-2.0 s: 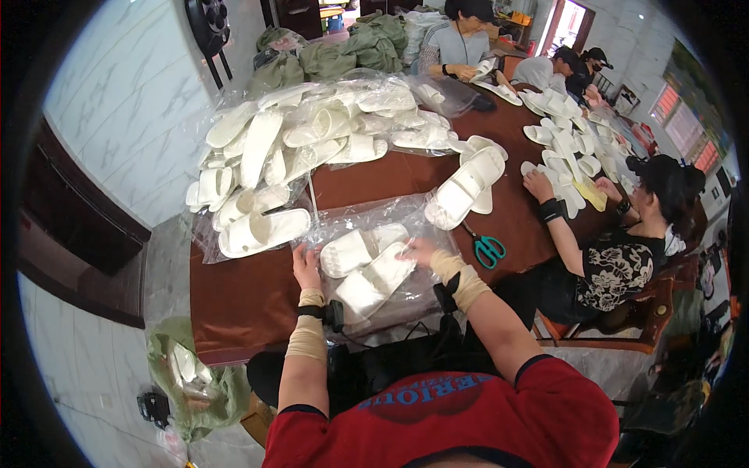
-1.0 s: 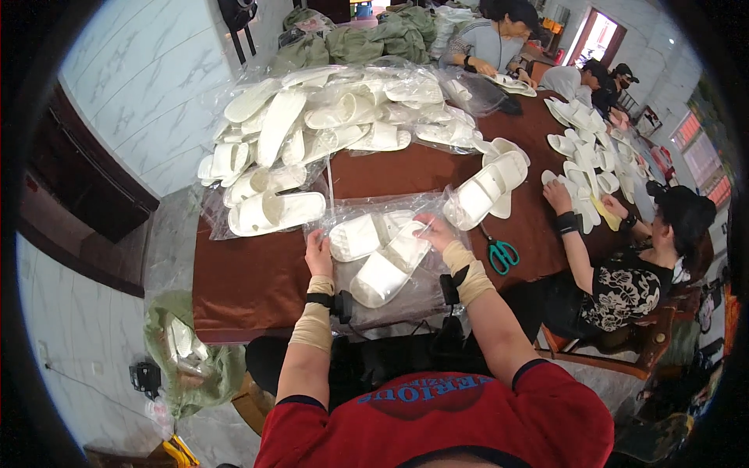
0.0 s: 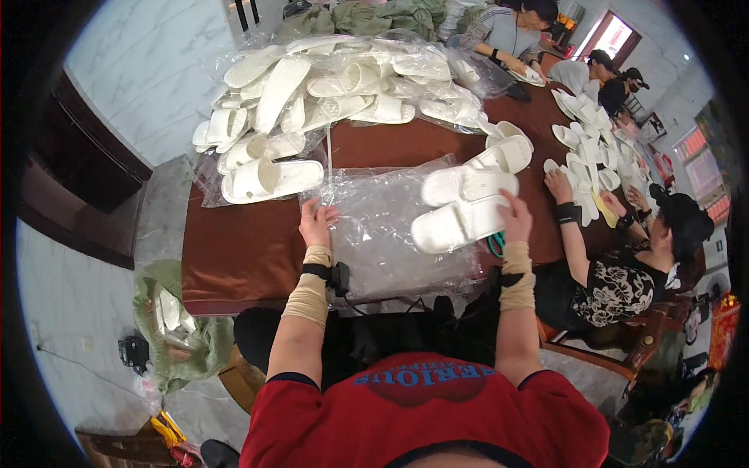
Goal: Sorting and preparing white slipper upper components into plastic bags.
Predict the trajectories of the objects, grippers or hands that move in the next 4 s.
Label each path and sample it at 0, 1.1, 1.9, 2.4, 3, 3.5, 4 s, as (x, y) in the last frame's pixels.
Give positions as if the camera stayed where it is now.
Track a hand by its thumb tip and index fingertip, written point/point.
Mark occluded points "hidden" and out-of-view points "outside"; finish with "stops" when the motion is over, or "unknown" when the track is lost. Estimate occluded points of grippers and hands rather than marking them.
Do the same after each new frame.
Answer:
white slipper: (468, 185) (398, 210) stops
white slipper: (461, 222) (401, 257) stops
teal-handled scissors: (496, 242) (496, 242) (491, 233) (493, 231) (409, 223) (452, 224) (411, 243)
left hand: (324, 207)/(321, 198) (319, 206)/(312, 194) (384, 228)/(369, 221) (370, 220)/(366, 216) (373, 217)/(369, 217) (358, 218)/(357, 217) (341, 222)/(341, 223)
right hand: (501, 209)/(504, 192) (431, 232)/(434, 218) (495, 239)/(499, 225) (488, 235)/(495, 220) (414, 228)/(410, 205) (456, 232)/(456, 211) (418, 255)/(415, 226)

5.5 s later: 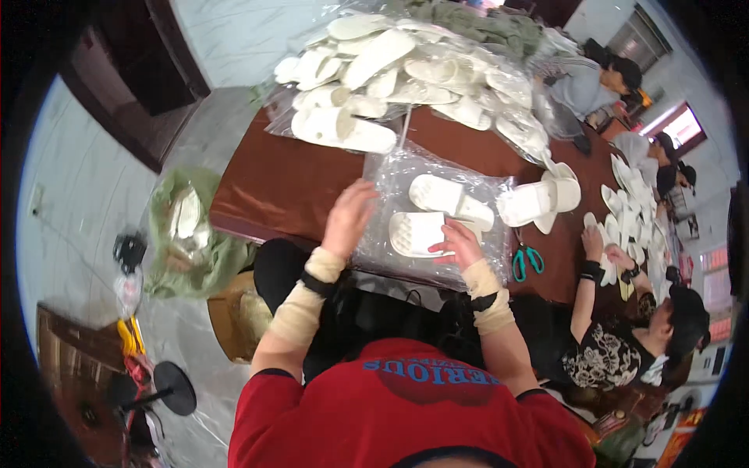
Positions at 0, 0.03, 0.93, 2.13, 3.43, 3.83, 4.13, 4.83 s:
white slipper: (451, 201) (451, 201) (440, 196) (578, 217) stops
white slipper: (431, 235) (435, 235) (481, 215) (597, 225) stops
white slipper: (339, 101) (339, 101) (339, 101) (339, 101) (440, 180) (454, 187) (455, 185) (438, 184)
white slipper: (343, 131) (343, 131) (343, 131) (343, 131) (438, 220) (448, 228) (449, 226) (442, 224)
clear plastic bag: (332, 118) (332, 118) (332, 118) (332, 118) (439, 201) (444, 209) (446, 206) (435, 203)
left hand: (360, 204)/(363, 192) (378, 205)/(383, 193) (397, 217)/(404, 189) stops
right hand: (451, 226)/(448, 222) (450, 227)/(449, 223) (461, 229)/(455, 219) (439, 145)/(438, 143) (485, 219)/(484, 213) (495, 249)/(491, 241) (486, 237)/(486, 226) (458, 196)/(453, 194)

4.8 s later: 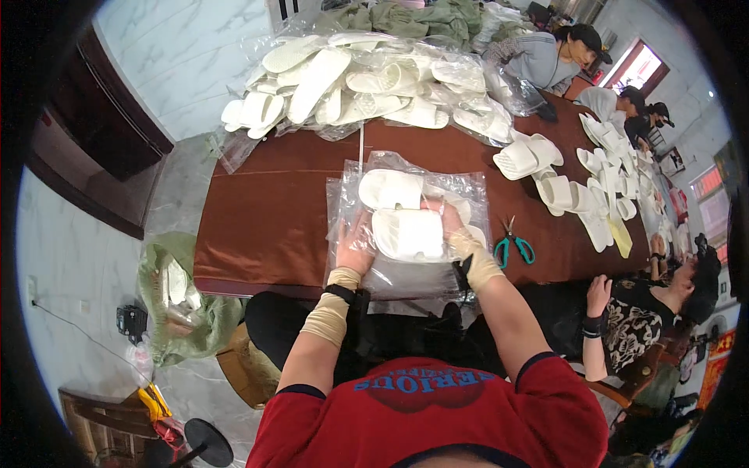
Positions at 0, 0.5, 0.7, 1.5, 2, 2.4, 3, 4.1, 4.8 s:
teal-handled scissors: (511, 243) (511, 243) (511, 243) (511, 243) (511, 243) (511, 243) (514, 244) (511, 253) (508, 262)
white slipper: (410, 193) (415, 215) (424, 216) (475, 208) (491, 156) (419, 206) stops
white slipper: (421, 235) (435, 255) (443, 255) (486, 251) (497, 222) (433, 250) (438, 254) stops
clear plastic bag: (410, 215) (412, 232) stops
left hand: (377, 235)/(375, 213) (357, 233)/(361, 215) (338, 218)/(340, 204) (357, 230)/(355, 211) (355, 231)/(351, 211) (354, 230)/(350, 209) (371, 241)/(376, 233) (435, 233)/(433, 229) (438, 233)/(435, 231)
right hand: (432, 202)/(427, 201) (431, 223)/(424, 225) (436, 222)/(429, 224) (485, 230)/(479, 224) (511, 202)/(508, 190) (445, 229)/(441, 222) (510, 242)/(515, 231) (496, 269)/(514, 251) (496, 282)/(513, 258)

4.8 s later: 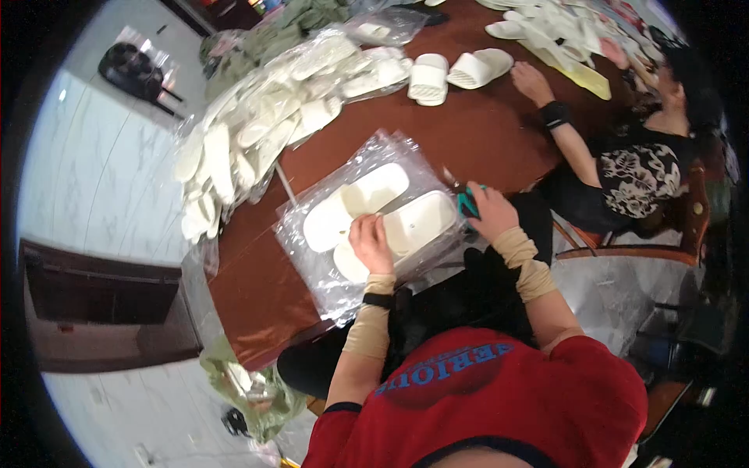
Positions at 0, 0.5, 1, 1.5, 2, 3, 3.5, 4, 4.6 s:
teal-handled scissors: (463, 198) (401, 206) (430, 174) (452, 180) (469, 170) (456, 186) stops
white slipper: (355, 205) (355, 205) (355, 205) (355, 205) (355, 205) (348, 210) (353, 207) (346, 213) (384, 67)
white slipper: (400, 233) (400, 233) (400, 233) (400, 233) (400, 233) (395, 241) (409, 179) (391, 184) (425, 97)
left hand: (381, 219)/(378, 219) (381, 220)/(377, 220) (394, 225)/(390, 224) (318, 307)/(327, 303) (278, 425)/(278, 420) (336, 255)/(320, 243) (343, 258)/(322, 244) stops
right hand: (472, 220)/(472, 188) (416, 219)/(399, 194) (436, 187)/(433, 164) (460, 187)/(458, 164) (471, 173)/(466, 154) (395, 228)/(398, 203) (425, 186)/(419, 183) (404, 189)/(400, 183) (433, 93)/(428, 85)

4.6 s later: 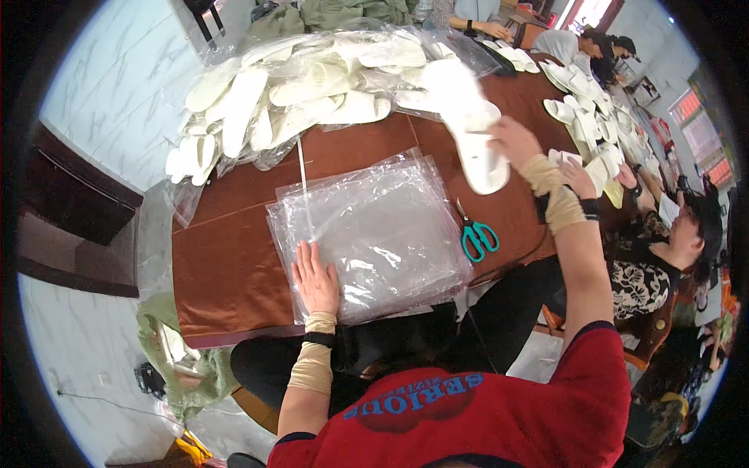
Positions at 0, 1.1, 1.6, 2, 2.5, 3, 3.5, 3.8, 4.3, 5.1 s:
white slipper: (454, 96) hidden hidden (512, 195) stops
white slipper: (477, 143) hidden hidden (540, 198) stops
white slipper: hidden (439, 103) (362, 177) (347, 172) (349, 181) (384, 207) (371, 232) stops
white slipper: hidden (454, 110) (363, 224) (358, 211) (352, 226) (379, 246) (378, 278) stops
clear plastic bag: hidden (443, 107) (362, 198) (355, 189) (348, 206) (377, 225) (373, 261) (382, 261) (378, 258) (376, 255)
left hand: (330, 266)/(313, 244) (331, 269)/(316, 247) (333, 263)/(318, 244) (333, 261)/(319, 249) (332, 261)/(318, 248) (324, 262)/(315, 244) (301, 258)/(300, 244) (312, 258)/(304, 243) (324, 273)/(314, 256) (319, 272)/(313, 255)
right hand: (491, 144)/(489, 134) (465, 102)/(471, 104) (388, 115)/(375, 121) (408, 180)/(403, 167) (395, 188)/(394, 185) (429, 181)/(425, 181) (432, 209)/(425, 203) (465, 220)/(457, 219) (450, 245)/(451, 240) (419, 233)/(421, 214)

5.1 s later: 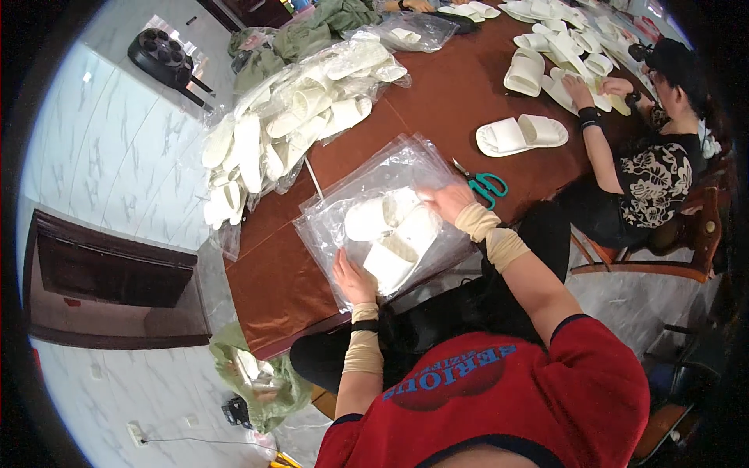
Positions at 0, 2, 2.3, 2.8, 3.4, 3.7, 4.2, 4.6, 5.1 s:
white slipper: (384, 214) (358, 221) (357, 225) (487, 91) (393, 201) stops
white slipper: (403, 248) (387, 249) (385, 251) (494, 141) (413, 235) stops
left hand: (352, 262)/(342, 249) (328, 269)/(320, 258) (343, 262)/(329, 247) (354, 258)/(335, 245) (347, 258)/(331, 248) (347, 263)/(335, 246) (376, 255)/(374, 236) (351, 259)/(350, 256) (347, 253)/(346, 250)
right hand: (426, 200)/(423, 183) (400, 221)/(389, 202) (394, 227)/(386, 206) (512, 135)/(519, 112) (432, 207)/(429, 189) (447, 189)/(445, 174) (485, 198)/(480, 181) (487, 196)/(488, 175) (477, 195)/(479, 171)

